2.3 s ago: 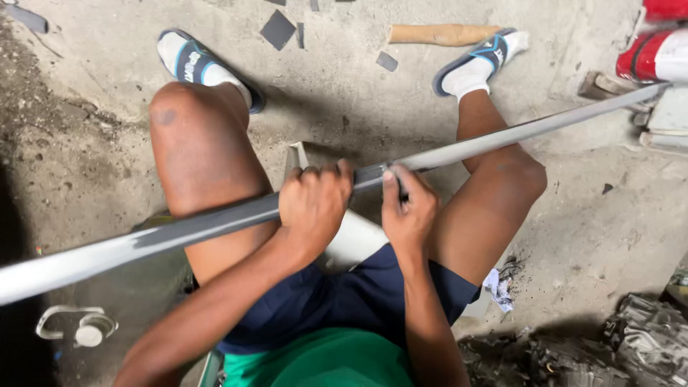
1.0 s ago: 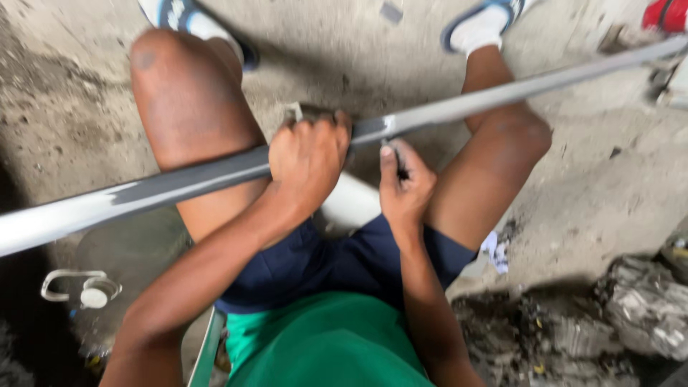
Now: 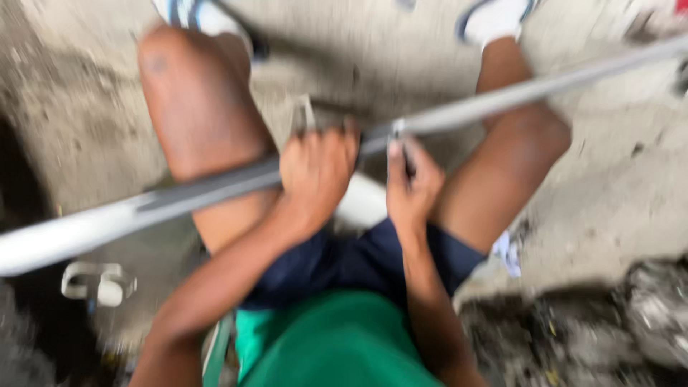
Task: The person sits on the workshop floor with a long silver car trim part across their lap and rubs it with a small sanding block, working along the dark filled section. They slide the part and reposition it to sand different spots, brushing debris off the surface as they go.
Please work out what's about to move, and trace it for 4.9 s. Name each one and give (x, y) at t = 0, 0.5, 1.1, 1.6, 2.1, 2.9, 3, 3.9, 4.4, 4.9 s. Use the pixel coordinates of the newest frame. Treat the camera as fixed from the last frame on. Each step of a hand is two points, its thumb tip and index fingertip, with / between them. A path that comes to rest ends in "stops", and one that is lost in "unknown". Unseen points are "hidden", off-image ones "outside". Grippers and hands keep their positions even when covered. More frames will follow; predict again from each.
long silver car trim rail: (373, 139) (371, 133) (372, 132) (373, 137) (373, 132) (367, 126) (365, 125) (371, 129) (361, 128) (354, 123)
small gray sandpaper piece: (404, 148) (396, 152) (404, 142) (404, 128) (404, 140) (397, 138) (396, 128) (402, 122) (388, 121) (398, 151)
left hand: (347, 143)/(351, 121) (350, 149)/(342, 121) (345, 137)/(348, 118) (349, 130)/(348, 126) (356, 155)/(347, 117) (351, 150)/(340, 116) (349, 149)/(337, 126) (352, 140)/(343, 135) (346, 147)/(336, 130) (344, 148)/(331, 120)
right hand: (393, 136)/(395, 134) (392, 137)/(386, 147) (399, 131)/(401, 121) (400, 134)/(403, 132) (403, 139)/(408, 129) (394, 130)/(399, 118) (393, 130)/(397, 119) (395, 124)/(397, 115) (386, 137)/(388, 125) (397, 149)/(390, 147)

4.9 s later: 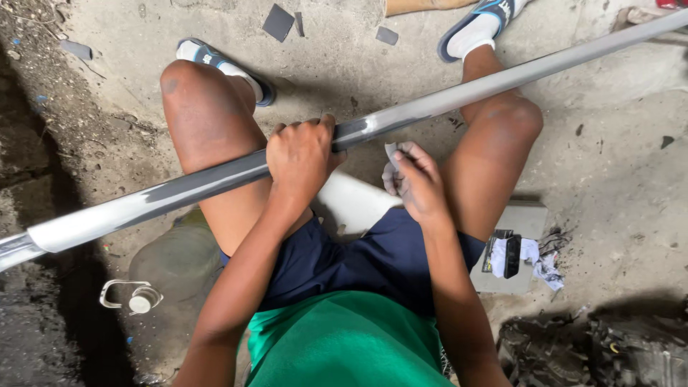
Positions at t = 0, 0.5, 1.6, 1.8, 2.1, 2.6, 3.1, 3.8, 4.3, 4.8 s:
long silver car trim rail: (348, 132) (347, 127) (354, 128) (360, 130) (359, 131) (372, 136) (369, 141) stops
small gray sandpaper piece: (392, 154) (383, 150) (392, 115) (397, 117) (395, 112) (395, 128) (391, 134) (386, 133) (383, 135) (384, 139)
left hand: (342, 156)/(326, 131) (379, 154)/(372, 147) (347, 108)/(332, 100) (348, 115)/(334, 108) (349, 116)/(334, 108) (358, 149)/(352, 129) (351, 144)/(352, 122) (347, 149)/(346, 138) (345, 149)/(348, 130) (348, 146)/(351, 126)
right hand: (391, 152)/(385, 151) (391, 150)/(385, 149) (381, 113)/(383, 91) (384, 118)/(397, 92) (382, 117)/(390, 108) (386, 124)/(389, 118) (386, 133)/(389, 126) (380, 133)/(384, 126) (379, 133)/(382, 126) (375, 135)/(379, 129)

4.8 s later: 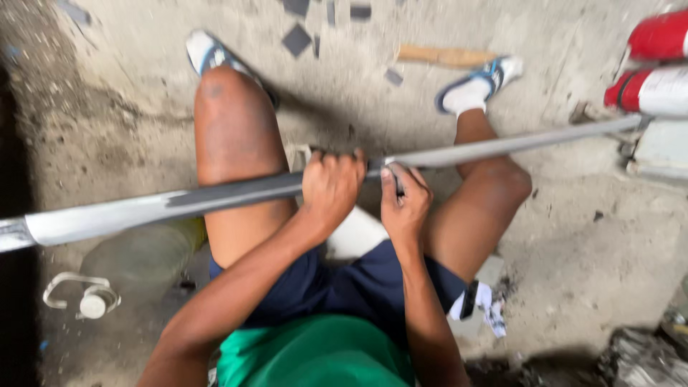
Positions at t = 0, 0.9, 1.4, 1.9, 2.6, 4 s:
long silver car trim rail: (371, 169) (371, 172) (370, 170) (366, 171) (366, 170) (360, 157)
small gray sandpaper piece: (392, 173) (391, 174) (391, 166) (388, 161) (388, 170) (384, 153)
left hand: (353, 172)/(360, 154) (354, 173)/(357, 155) (352, 171)/(356, 153) (352, 170)/(354, 154) (350, 168)/(354, 153) (346, 152)/(347, 141)
right hand: (385, 168)/(389, 163) (387, 170)/(390, 163) (385, 165)/(386, 160) (382, 165)/(385, 158) (383, 166)/(385, 157) (381, 157)/(382, 148)

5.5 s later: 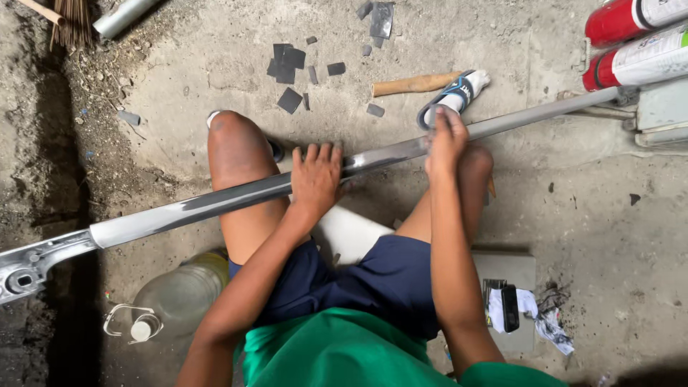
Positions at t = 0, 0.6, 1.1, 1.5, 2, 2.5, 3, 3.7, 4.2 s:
long silver car trim rail: (344, 166) (327, 165) (325, 161) (334, 162) (334, 166) (340, 167) (333, 168) (325, 169) (323, 170)
small gray sandpaper piece: (436, 115) (448, 127) (441, 128) (387, 157) (351, 163) (390, 155) (349, 165) (349, 164) (336, 159)
left hand: (352, 185)/(339, 148) (315, 183)/(281, 144) (424, 153)/(395, 143) (316, 185)/(298, 166) (309, 174)/(306, 162) (314, 184)/(304, 167) (310, 183)/(301, 172) (308, 182)/(295, 172) (310, 186)/(294, 175)
right hand: (429, 122)/(426, 117) (454, 120)/(450, 120) (426, 126)/(428, 128) (383, 151)/(386, 146) (358, 170)/(358, 157) (379, 168)/(376, 153) (364, 176)/(358, 159) (356, 171)/(360, 169) (354, 171)/(343, 159)

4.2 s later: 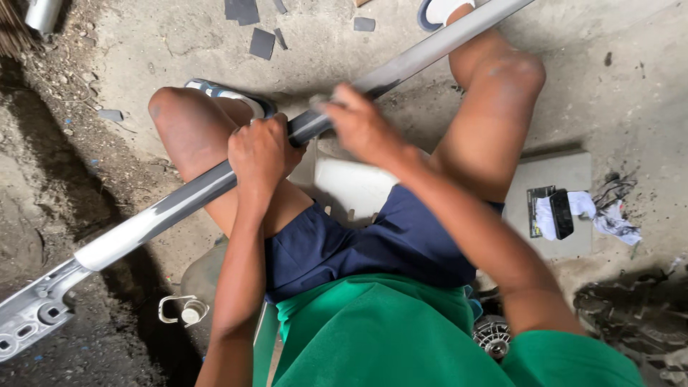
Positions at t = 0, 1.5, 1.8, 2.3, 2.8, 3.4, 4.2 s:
long silver car trim rail: (312, 120) (319, 114) (321, 113) (322, 113) (317, 117) (323, 112) (307, 117)
small gray sandpaper piece: (320, 103) (376, 80) (388, 76) (342, 103) (332, 110) (373, 77) outside
left hand: (303, 142)/(281, 134) (302, 133)/(282, 126) (302, 137)/(286, 131) (300, 142)/(285, 135) (303, 137)/(289, 132) (305, 132)/(286, 125) (395, 58)/(393, 44)
right hand: (345, 112)/(329, 102) (361, 106)/(356, 89) (365, 105)/(359, 88) (351, 108)/(349, 100) (343, 119)/(337, 110) (371, 90)/(363, 78) outside

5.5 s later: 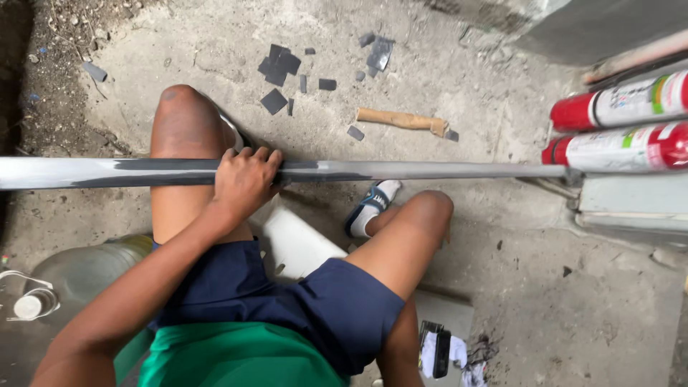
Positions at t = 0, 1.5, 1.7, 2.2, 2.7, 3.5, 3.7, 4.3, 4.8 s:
long silver car trim rail: (301, 171) (298, 153) (307, 157) (298, 162) (306, 160) (312, 173) (314, 175) (314, 173) (316, 184)
small gray sandpaper piece: hidden (470, 163) (471, 172) (462, 172) (455, 171) (355, 166) (356, 167) (353, 172) (341, 179)
left hand: (281, 183)/(274, 158) (361, 194)/(375, 154) (269, 197)/(271, 149) (134, 180)/(61, 117) (361, 176)/(363, 141) (290, 192)/(274, 158) (293, 195)/(278, 164) (318, 176)/(300, 163) (313, 194)/(300, 169)
right hand: (389, 292)/(389, 283) (484, 170)/(488, 161) (476, 174)/(479, 166) (466, 174)/(468, 169) (459, 169)/(460, 164) (355, 174)/(360, 163) (349, 176)/(351, 169) (349, 171)/(349, 161) (334, 184)/(330, 169)

